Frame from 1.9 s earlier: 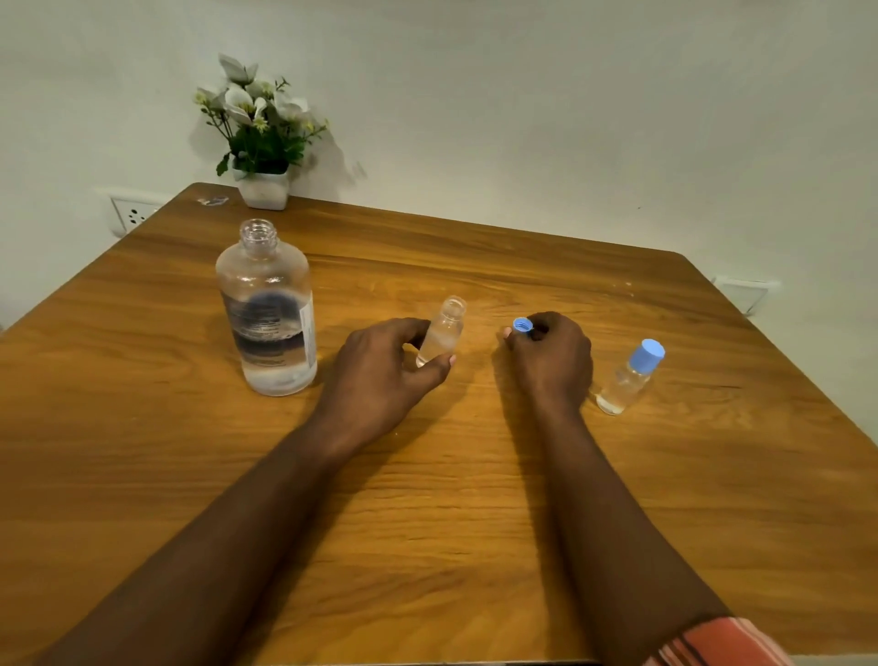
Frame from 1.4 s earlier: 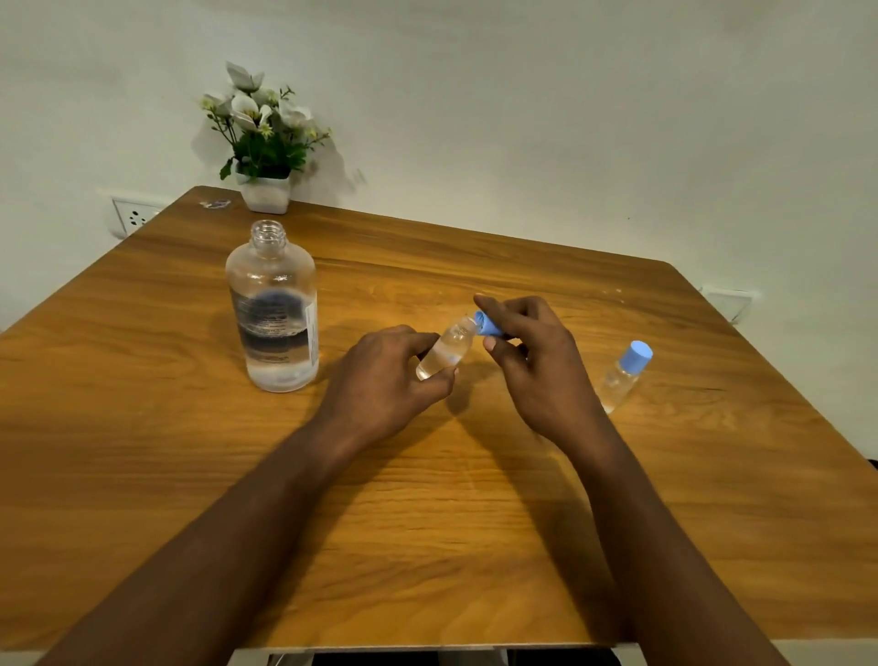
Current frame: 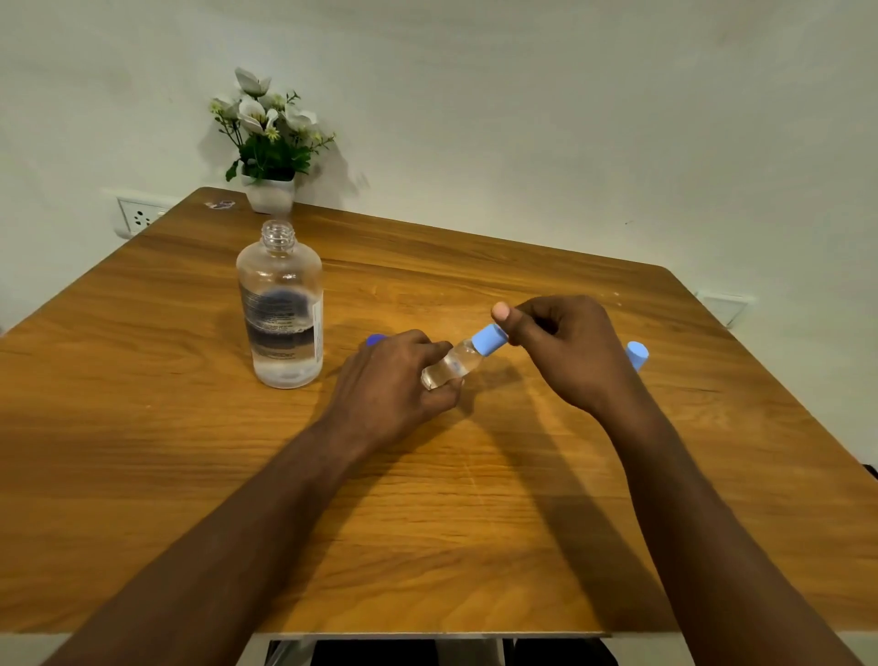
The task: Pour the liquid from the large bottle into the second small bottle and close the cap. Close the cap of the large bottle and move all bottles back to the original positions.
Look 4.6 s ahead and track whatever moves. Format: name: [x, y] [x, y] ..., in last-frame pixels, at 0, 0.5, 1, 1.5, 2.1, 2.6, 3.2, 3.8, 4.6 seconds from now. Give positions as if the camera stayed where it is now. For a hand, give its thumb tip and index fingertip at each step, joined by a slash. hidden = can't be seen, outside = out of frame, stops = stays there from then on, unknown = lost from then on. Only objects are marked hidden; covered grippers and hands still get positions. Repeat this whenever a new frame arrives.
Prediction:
dark blue cap: [375, 339] [375, 339] [375, 339] [375, 339] [375, 339] [375, 339] [378, 348] [368, 278] [276, 225]
small clear bottle: [453, 365] [454, 367] [457, 362] [466, 360] [527, 367] stops
light blue cap: [488, 339] [488, 341] [487, 332] [486, 324] [544, 337] stops
left hand: [462, 379]/[458, 354] [464, 385]/[456, 365] [467, 377]/[455, 369] [479, 375]/[461, 367] [495, 388]/[477, 337] [476, 371]/[462, 357] [248, 350]/[235, 326] [301, 359]/[228, 298] [309, 354]/[251, 293]
right hand: [495, 307]/[497, 330] [493, 316]/[488, 314] [486, 339]/[487, 302] [481, 342]/[496, 305] [517, 361]/[518, 358] [525, 370]/[551, 367] [374, 355]/[398, 320] [358, 287]/[361, 251] [283, 221]/[245, 202]

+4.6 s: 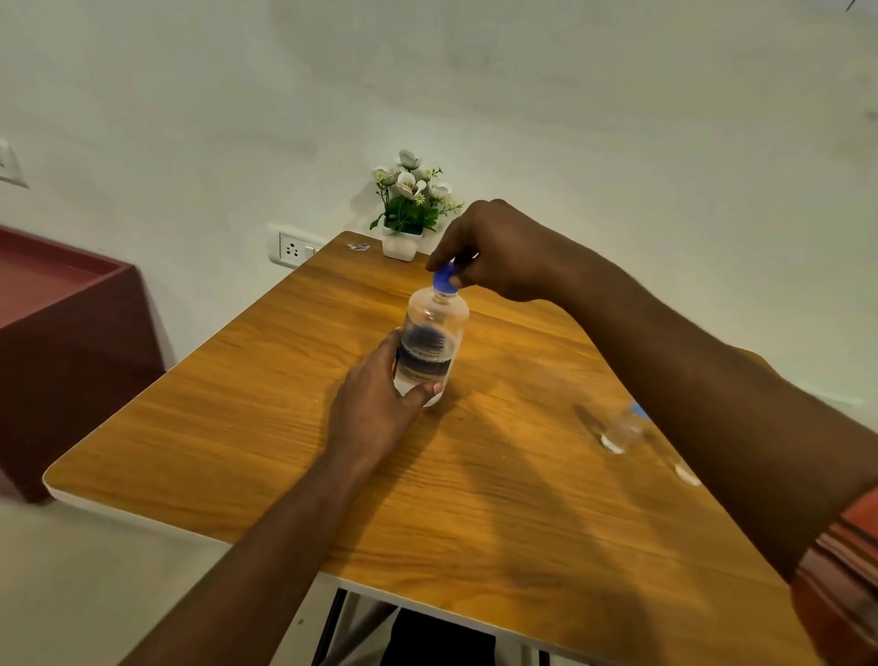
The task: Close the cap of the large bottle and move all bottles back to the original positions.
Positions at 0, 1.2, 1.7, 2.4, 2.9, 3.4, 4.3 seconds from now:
small clear bottle with light blue cap: [686, 472] [686, 472] [686, 472] [686, 472] [686, 472] [686, 472] [715, 454]
left hand: [441, 381]/[403, 325] [443, 382]/[407, 327] [442, 383]/[407, 328] [442, 382]/[401, 324] [432, 376]/[393, 326] [576, 469]/[573, 460] [705, 493]/[696, 469]
right hand: [452, 277]/[425, 259] [430, 272]/[447, 270] [456, 279]/[432, 259] [425, 273]/[449, 266] [499, 303]/[491, 325] [579, 439]/[572, 428] [700, 475]/[710, 465]

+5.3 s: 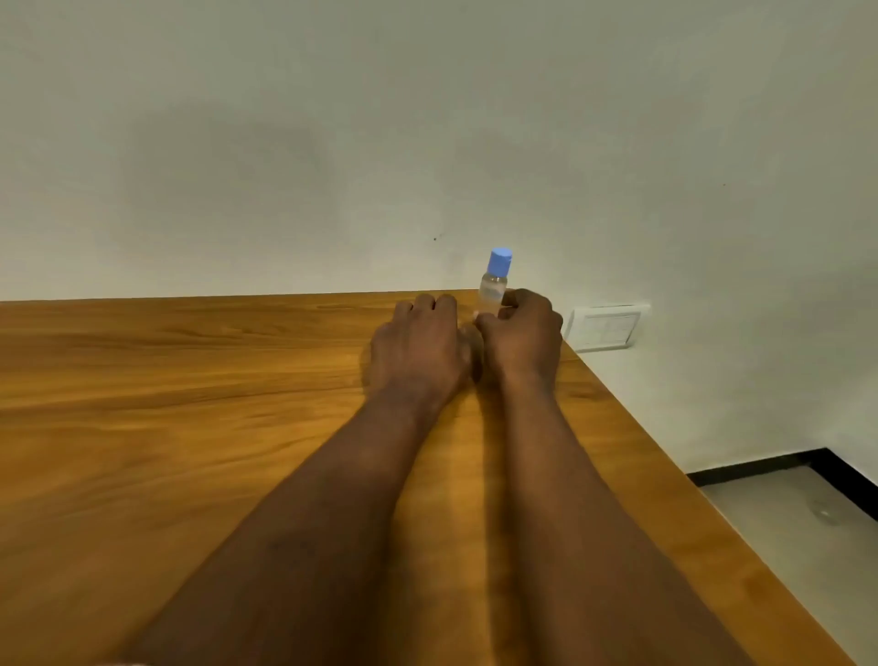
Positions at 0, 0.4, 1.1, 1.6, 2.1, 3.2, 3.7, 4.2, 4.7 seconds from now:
small clear bottle: outside outside outside outside outside [318, 601] [445, 365] [454, 284] [450, 279]
light blue cap: outside outside outside outside outside [313, 558] [448, 324] [457, 253] [453, 252]
left hand: [462, 326]/[448, 304] [459, 298]/[444, 277] [467, 333]/[457, 313] [381, 615]/[403, 532] outside outside/[153, 567] [388, 410]/[378, 363] [434, 312]/[424, 289] [436, 302]/[425, 284]
right hand: [482, 304]/[494, 297] [477, 294]/[493, 286] [485, 323]/[501, 310] [423, 532]/[428, 499] outside/[96, 663] [270, 652]/[320, 581] [425, 377]/[443, 362] [440, 292]/[456, 287] [437, 291]/[457, 288]

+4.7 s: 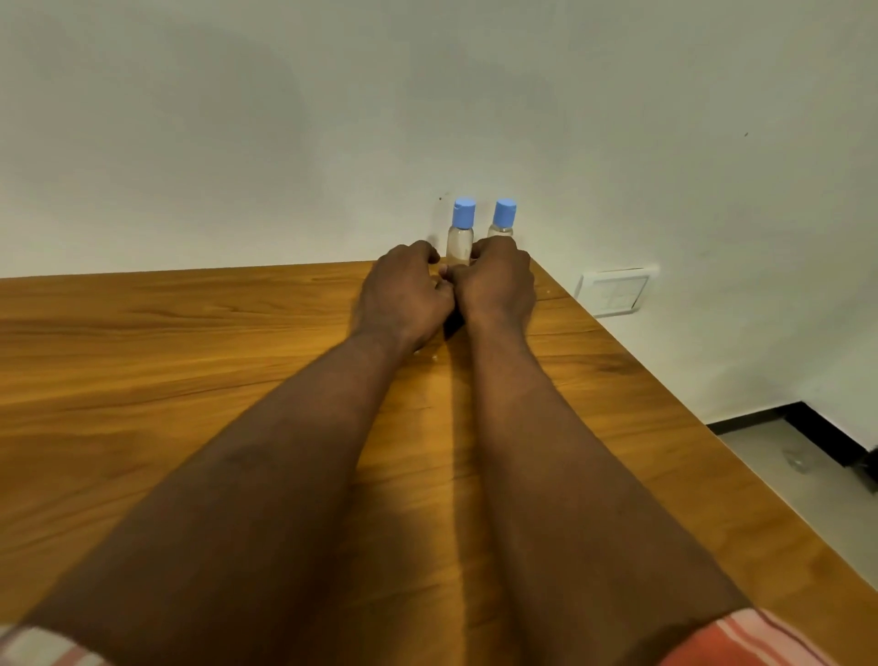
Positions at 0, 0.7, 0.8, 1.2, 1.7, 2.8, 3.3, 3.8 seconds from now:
left hand: [447, 270]/[433, 251] [435, 378]/[424, 339] [433, 428]/[430, 377] outside unknown
right hand: [446, 259]/[467, 254] [447, 350]/[460, 330] [440, 397]/[454, 367] outside/[363, 642] unknown

